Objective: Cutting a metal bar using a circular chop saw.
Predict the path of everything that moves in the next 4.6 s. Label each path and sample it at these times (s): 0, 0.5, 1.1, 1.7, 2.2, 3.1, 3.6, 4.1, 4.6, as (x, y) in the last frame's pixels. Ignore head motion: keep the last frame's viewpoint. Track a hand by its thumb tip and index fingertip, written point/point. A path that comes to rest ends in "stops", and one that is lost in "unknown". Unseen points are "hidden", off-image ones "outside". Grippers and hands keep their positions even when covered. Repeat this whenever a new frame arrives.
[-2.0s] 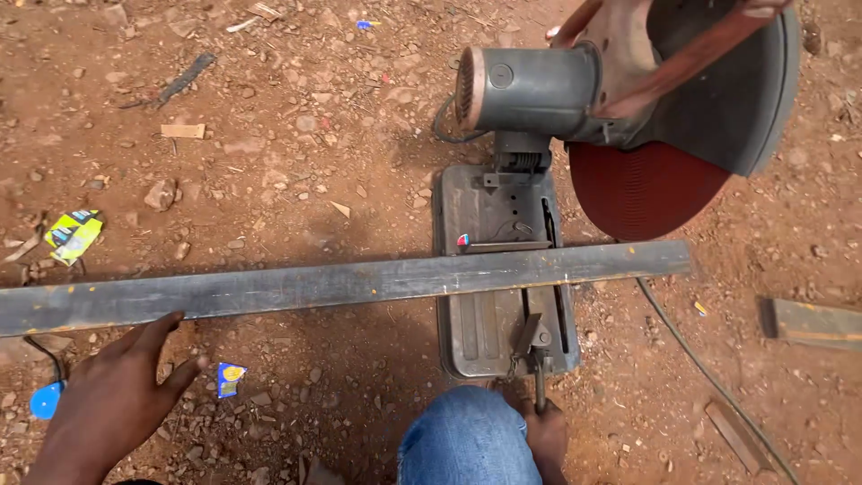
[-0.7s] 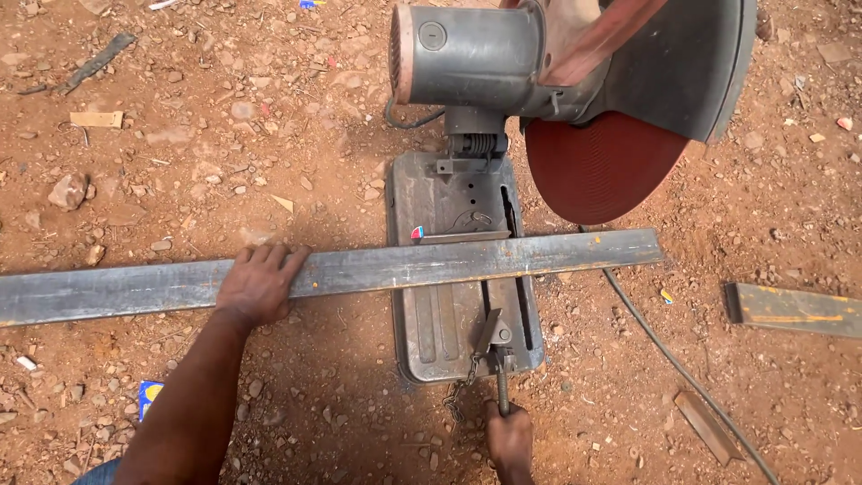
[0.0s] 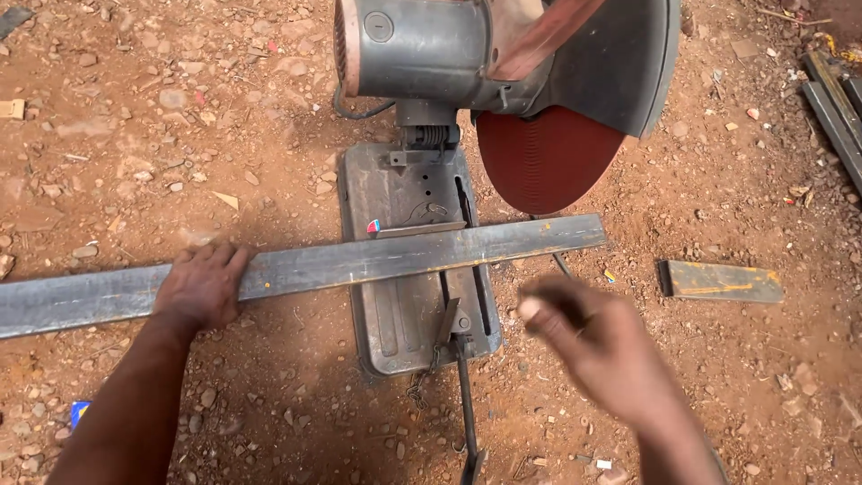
long grey metal bar: (303, 269) (307, 278) (307, 276) (308, 274) (313, 277) (310, 282) (313, 286) (320, 284) (314, 289)
circular chop saw with red disc: (498, 84) (497, 132) (496, 181) (502, 186) (506, 153) (499, 185) (516, 124) (520, 93) (497, 99)
left hand: (228, 296)/(246, 253) (236, 287)/(257, 257) (235, 296)/(256, 259) (234, 292)/(256, 256) (235, 294)/(257, 257) (241, 300)/(264, 256) (240, 302)/(260, 261) (256, 316)/(263, 270) (244, 323)/(256, 266)

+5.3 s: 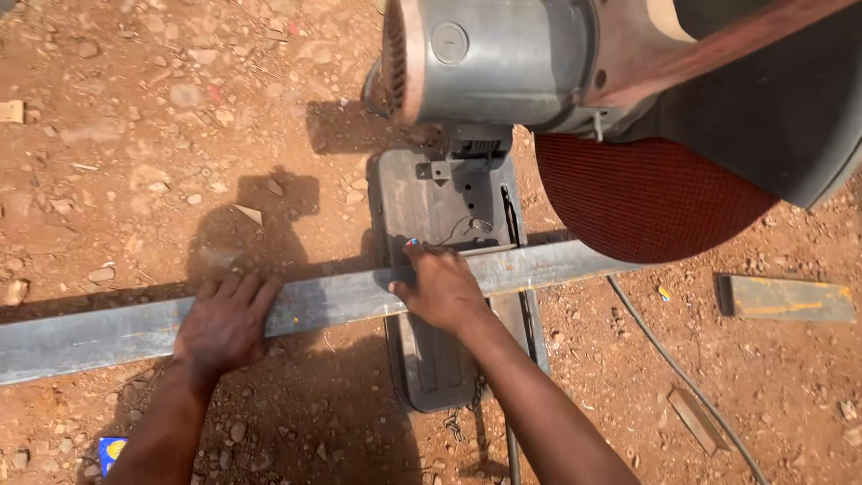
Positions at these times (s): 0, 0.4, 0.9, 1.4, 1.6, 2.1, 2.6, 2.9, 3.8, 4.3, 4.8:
long grey metal bar: (334, 299) (316, 317) (327, 307) (324, 305) (324, 305) (319, 303) (318, 292) (317, 290) stops
circular chop saw with red disc: (593, 94) (593, 94) (540, 201) (532, 213) (537, 217) (521, 221) (519, 216) (514, 208) (512, 211) stops
left hand: (266, 352)/(259, 289) (254, 342)/(267, 297) (245, 335)/(270, 292) (248, 318)/(270, 283) (245, 318)/(274, 280) (243, 318)/(268, 276) (242, 317)/(264, 275) (234, 313)/(257, 274) (241, 324)/(259, 271) stops
right hand: (389, 300)/(406, 274) (669, 216)/(698, 150) (631, 254)/(650, 235) (596, 276)/(596, 268) (598, 278)/(598, 271) (584, 296)/(585, 297) (581, 299)/(584, 299) (581, 300)/(581, 296) (573, 298)/(578, 287) (570, 305)/(574, 293) (572, 312)/(575, 298)

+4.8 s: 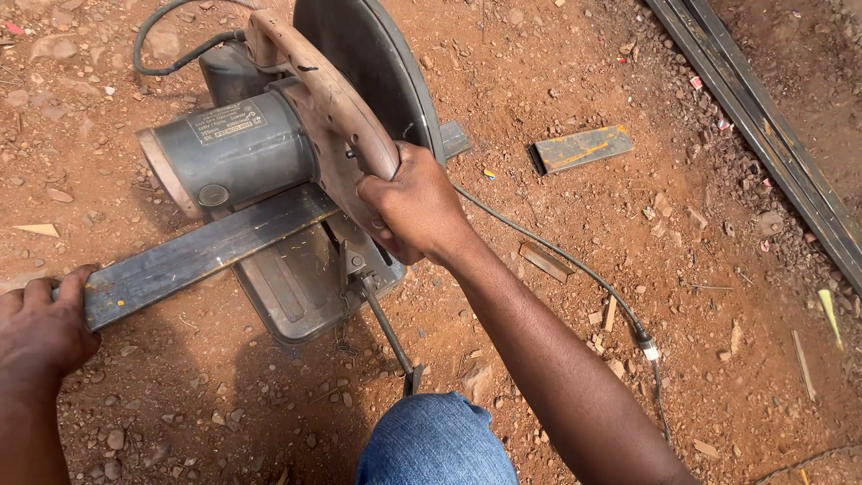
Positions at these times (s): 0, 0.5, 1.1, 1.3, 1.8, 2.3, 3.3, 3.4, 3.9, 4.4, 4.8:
circular chop saw with red disc: (317, 129) (311, 118) (323, 120) (325, 122) (312, 125) (311, 123) (303, 110) (301, 110) (302, 114) (297, 86) (303, 98)
left hand: (93, 330)/(86, 266) (91, 313)/(81, 261) (91, 326)/(88, 255) (83, 333)/(80, 268) (93, 313)/(90, 300) (93, 301)/(86, 272) (91, 317)/(88, 293) (91, 323)/(91, 290) (107, 322)/(90, 275) (95, 309)/(97, 254) (90, 308)/(86, 275)
right hand: (366, 187)/(369, 175) (350, 139)/(359, 152) (366, 161)/(371, 165) (363, 162)/(372, 160) (359, 168)/(365, 164) (361, 150)/(367, 146) (352, 105)/(359, 110) (353, 109)/(353, 110) (358, 127)/(364, 128) (335, 55)/(345, 70) (354, 95)/(360, 103)

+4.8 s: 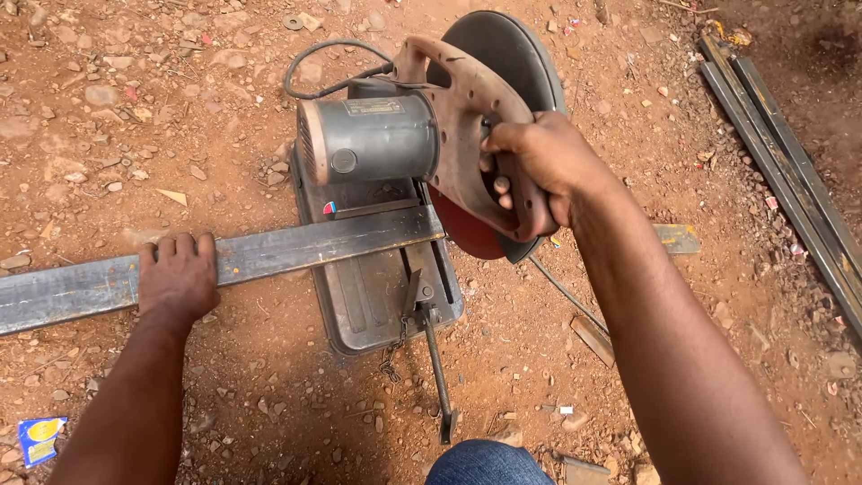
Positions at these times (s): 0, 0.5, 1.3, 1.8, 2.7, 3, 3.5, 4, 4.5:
circular chop saw with red disc: (440, 137) (435, 140) (443, 144) (446, 149) (441, 153) (442, 157) (440, 147) (445, 162) (448, 164)
left hand: (195, 277)/(198, 249) (197, 271)/(196, 248) (197, 264)/(196, 241) (205, 261)/(195, 232) (199, 277)/(190, 237) (199, 274)/(192, 239) (205, 270)/(198, 237) (219, 290)/(201, 229) (214, 287)/(202, 248)
right hand: (486, 143)/(485, 149) (480, 167)/(480, 172) (476, 180)/(477, 188) (473, 185)/(475, 193) (470, 195)/(471, 193) (470, 201)/(470, 199) (463, 157)/(465, 165) (463, 186)/(468, 203) (467, 188)/(472, 198)

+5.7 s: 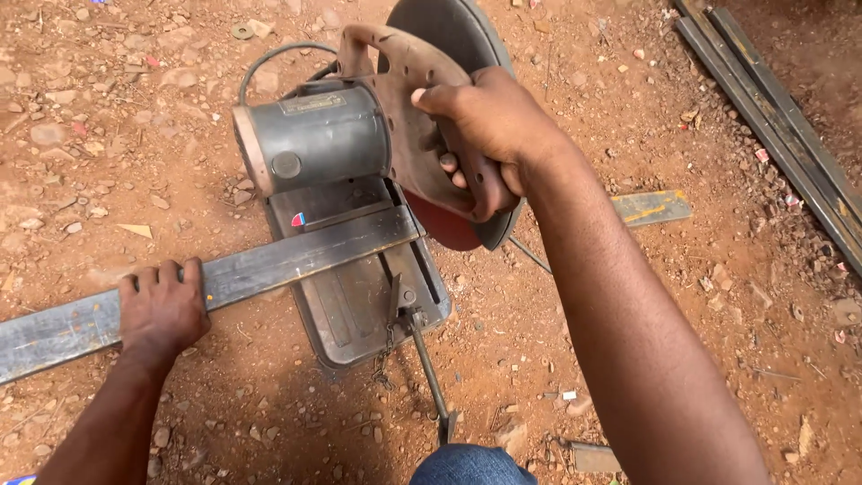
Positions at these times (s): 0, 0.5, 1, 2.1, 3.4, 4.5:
circular chop saw with red disc: (393, 129) (381, 131) (377, 137) (378, 131) (388, 119) (392, 161)
left hand: (190, 297)/(186, 268) (192, 295)/(193, 261) (193, 292)/(193, 263) (216, 305)/(190, 246) unknown
right hand: (421, 97)/(425, 115) (416, 127)/(420, 143) (416, 135)/(422, 154) (421, 136)/(423, 147) (378, 131)/(376, 150) (430, 195)/(432, 199)

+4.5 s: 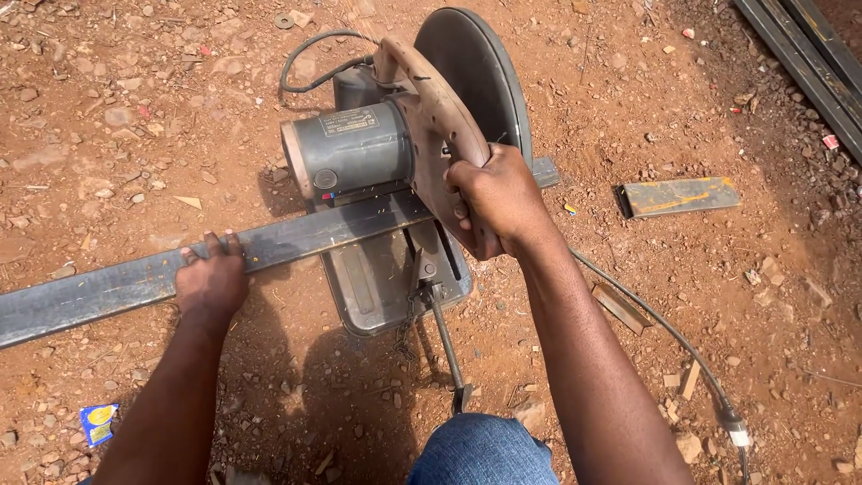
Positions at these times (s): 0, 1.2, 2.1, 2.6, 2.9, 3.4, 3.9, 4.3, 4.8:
circular chop saw with red disc: (415, 141) (412, 148) (421, 147) (413, 125) (409, 121) (408, 139) (400, 143) (410, 105) (410, 129)
left hand: (244, 275)/(232, 236) (227, 264)/(218, 226) (236, 269)/(234, 241) (248, 283)/(240, 244) (247, 276)/(241, 241) (248, 275)/(240, 235) (248, 275)/(245, 240) (243, 257)/(219, 229) (242, 266)/(221, 236)
right hand: (451, 178)/(453, 182) (451, 176)/(455, 192) (462, 184)/(463, 192) (455, 100)/(463, 120) (455, 92)/(465, 113) (456, 147)/(456, 153) (450, 150)/(454, 158) (445, 43)/(456, 67) (450, 124)/(455, 139)

